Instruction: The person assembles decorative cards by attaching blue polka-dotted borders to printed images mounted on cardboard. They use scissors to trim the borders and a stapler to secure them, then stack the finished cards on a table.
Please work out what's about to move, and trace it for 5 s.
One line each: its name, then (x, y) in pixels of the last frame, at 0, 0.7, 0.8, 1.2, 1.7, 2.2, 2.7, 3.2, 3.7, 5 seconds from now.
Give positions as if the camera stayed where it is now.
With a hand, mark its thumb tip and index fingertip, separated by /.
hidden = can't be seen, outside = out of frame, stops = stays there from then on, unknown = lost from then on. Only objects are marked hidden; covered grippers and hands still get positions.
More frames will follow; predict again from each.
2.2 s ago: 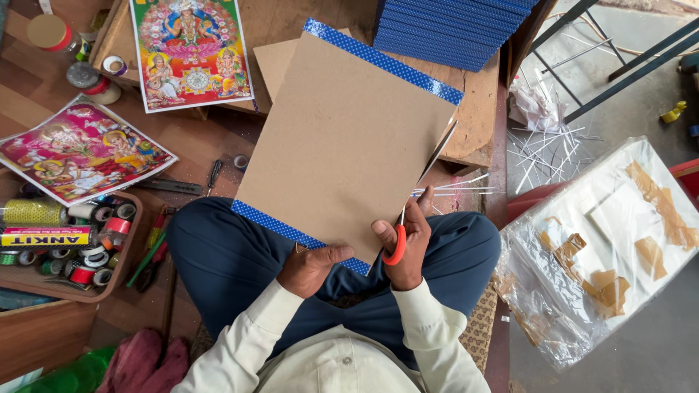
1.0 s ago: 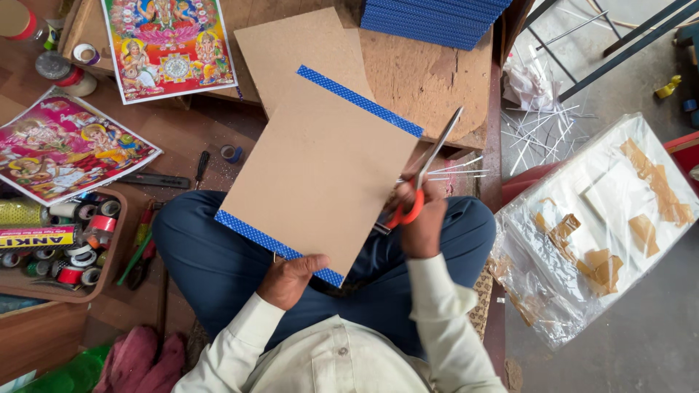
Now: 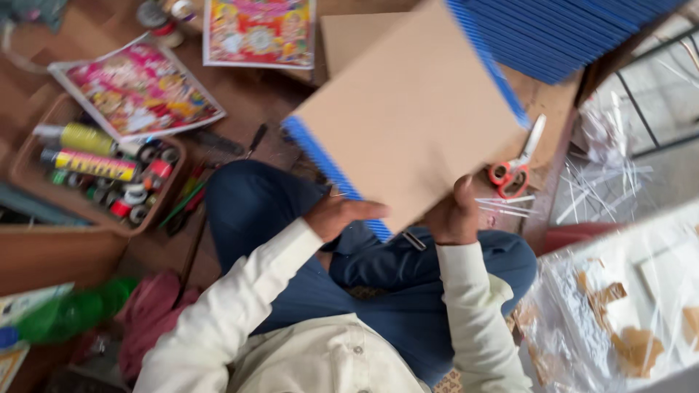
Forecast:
cardboard-backed deity picture card with blue dotted border: (404, 118) (378, 94) (372, 93) (379, 95) (380, 103) stops
roll of blue polka-dot tape: (279, 132) (279, 132) (279, 132) (279, 132) (287, 131) (280, 108) (371, 201) (374, 202) (349, 184) (297, 148)
left hand: (384, 214)/(391, 193) (302, 116)/(306, 111) (313, 128)/(314, 117) (332, 155)/(310, 107) (278, 152)/(279, 137) (277, 117)/(276, 106) (359, 211)/(361, 195) (371, 217)/(365, 201) (357, 197)/(343, 188) (317, 149)/(307, 143)
right hand: (466, 181)/(452, 155) (380, 136)/(367, 111) (380, 154)/(377, 129) (433, 156)/(452, 136) (455, 151)/(468, 137) (449, 163)/(459, 151) (385, 205)/(379, 186) (387, 198)/(385, 195) (404, 174)/(405, 174) (452, 144)/(452, 148)

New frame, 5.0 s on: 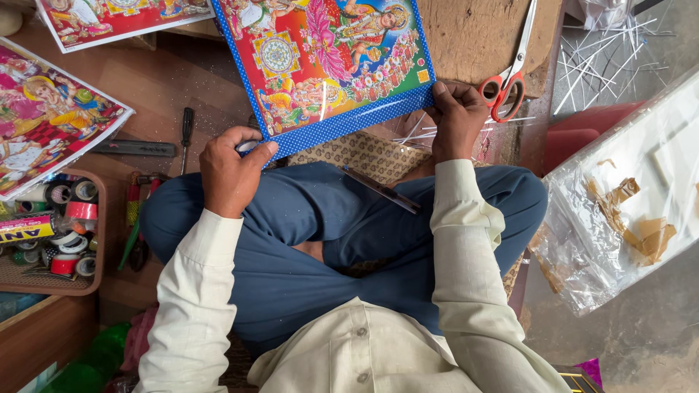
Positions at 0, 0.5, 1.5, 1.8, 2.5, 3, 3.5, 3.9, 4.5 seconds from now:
orange-handled scissors: (513, 72) (513, 72) (513, 72) (513, 72) (513, 72) (513, 72) (512, 72) (519, 77) (311, 219)
roll of blue polka-dot tape: (249, 150) (260, 153) (254, 146) (262, 154) (260, 159) (260, 161) (260, 164) (261, 167) (268, 162)
left hand: (274, 145)/(259, 140) (283, 152)/(262, 143) (274, 140)/(264, 136) (275, 140)/(271, 140) (272, 139)/(272, 135) (270, 141)/(271, 138) (270, 139)/(273, 139) (273, 141)/(276, 139) (273, 147)/(271, 125)
right hand: (441, 83)/(441, 87) (446, 82)/(447, 86) (442, 82)/(443, 86) (442, 88)/(448, 80) (336, 145)/(327, 116) (386, 136)/(418, 80) (494, 92)/(513, 88) (521, 77)/(514, 78) (304, 244)/(299, 226)

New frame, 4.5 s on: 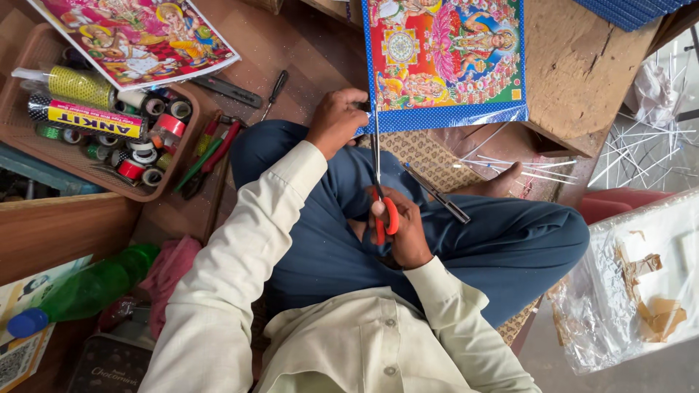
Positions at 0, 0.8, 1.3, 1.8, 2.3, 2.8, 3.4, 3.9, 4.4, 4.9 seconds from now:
cardboard-backed deity picture card with blue dotted border: (446, 55) (446, 55) (446, 55) (446, 55) (445, 51) (490, 67) (528, 78) (474, 24) (479, 23) (487, 20)
orange-handled scissors: (379, 188) (379, 183) (397, 208) (414, 227) stops
roll of blue polka-dot tape: (358, 126) (357, 130) (342, 85) (331, 85) (321, 84) stops
left hand: (366, 115)/(367, 97) (363, 119)/(368, 97) (347, 87)/(340, 63) (315, 70)/(320, 56) (326, 32)/(315, 23) (410, 74)/(395, 41) (447, 41)/outside (401, 4)/outside outside outside
right hand: (374, 203)/(365, 191) (373, 201)/(371, 183) (392, 236)/(404, 209) (423, 148)/(420, 140) (396, 114)/(400, 112) (459, 141)/(468, 134) (634, 169)/(653, 144) (607, 37)/(612, 30) (626, 25)/(628, 33) (633, 14)/(621, 28)

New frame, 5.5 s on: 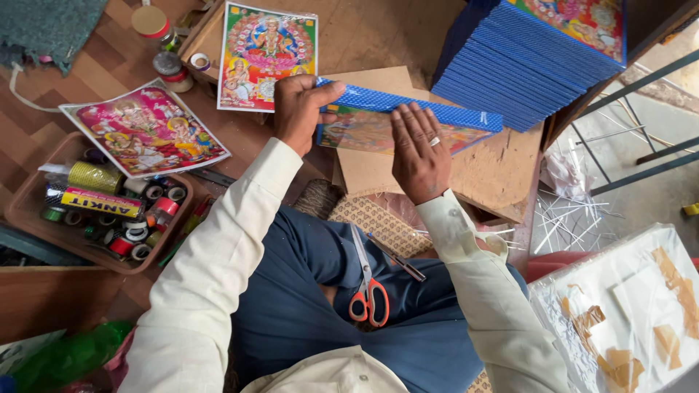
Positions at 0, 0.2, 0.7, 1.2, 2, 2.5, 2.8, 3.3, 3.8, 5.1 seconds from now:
cardboard-backed deity picture card with blue dotted border: (402, 118) (401, 116) (400, 119) (406, 123) (399, 130) (401, 133) (394, 121) (394, 122) (358, 200) (381, 214)
left hand: (339, 85)/(338, 91) (340, 82)/(339, 89) (338, 89)/(334, 90) (340, 88)/(339, 92) (338, 96)/(333, 96) (371, 77)/(355, 94) (453, 120)/(452, 117) (352, 94)/(348, 79) (432, 188)/(433, 179) (451, 194)/(443, 194)
right hand: (394, 131)/(394, 112) (403, 122)/(402, 106) (398, 117)/(402, 102) (350, 134)/(354, 102) (453, 127)/(463, 117) (456, 134)/(461, 124) (462, 122)/(461, 110) (463, 123)/(470, 112) (409, 224)/(408, 216) (463, 208)/(465, 205)

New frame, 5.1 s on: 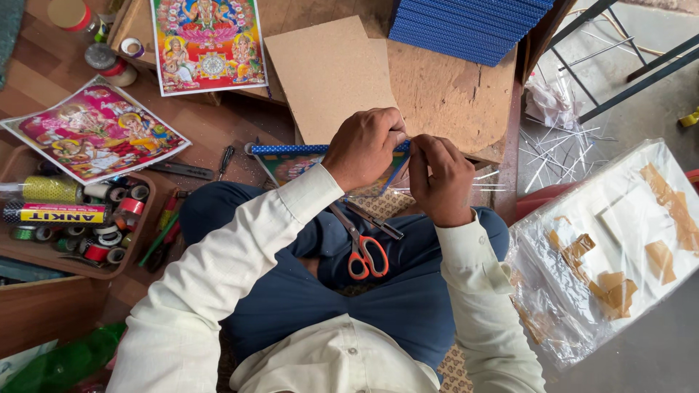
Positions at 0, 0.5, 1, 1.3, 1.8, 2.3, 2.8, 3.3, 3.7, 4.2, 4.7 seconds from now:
left hand: (403, 133)/(395, 134) (406, 129)/(401, 129) (410, 131)/(405, 130) (411, 144)/(411, 131) (410, 139)/(410, 135) (412, 140)/(411, 140) (415, 147)/(411, 149) (407, 133)/(406, 131) (408, 134)/(406, 133) (418, 156)/(409, 157) (410, 145)/(408, 150)
right hand: (416, 145)/(416, 141) (420, 154)/(420, 143) (420, 150)/(426, 150) (424, 152)/(427, 148) (423, 157)/(422, 146) (424, 154)/(429, 150) (423, 157)/(429, 154) (425, 160)/(429, 147) (427, 158)/(424, 145) (440, 160)/(429, 153) (430, 162)/(422, 157)

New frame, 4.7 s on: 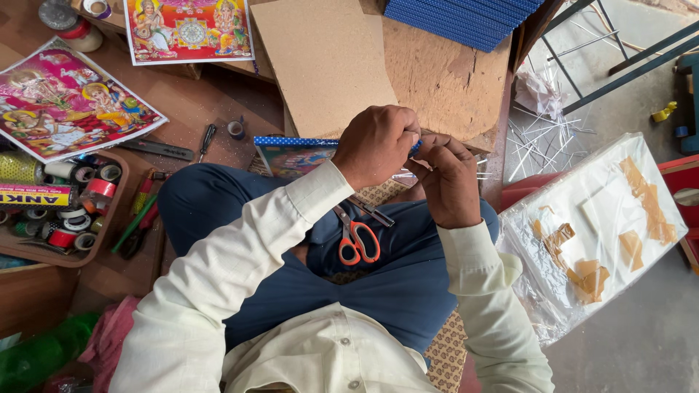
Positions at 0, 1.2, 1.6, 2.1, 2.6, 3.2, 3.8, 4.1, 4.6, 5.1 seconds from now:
cardboard-backed deity picture card with blue dotted border: (334, 159) (340, 153) (336, 154) (342, 159) (325, 144) (341, 86) (340, 66) (341, 72) (332, 72) (332, 70)
roll of blue polka-dot tape: (236, 129) (236, 129) (236, 129) (236, 129) (236, 129) (236, 129) (236, 129) (237, 127) (239, 124) (325, 146)
left hand: (411, 131)/(409, 135) (403, 138)/(422, 92) (394, 140)/(420, 85) (402, 145)/(427, 91) (414, 120)/(404, 114) (267, 24)/(267, 20) (295, 129)/(281, 91) (245, 122)/(245, 100) (240, 150)/(241, 128) (322, 160)/(322, 148)
right hand: (430, 149)/(422, 143) (440, 146)/(428, 138) (421, 128)/(399, 133) (446, 138)/(412, 127) (414, 183)/(404, 172) (419, 130)/(410, 123) (396, 121)/(411, 98) (397, 123)/(410, 101) (403, 111)/(403, 102) (376, 147)/(372, 140)

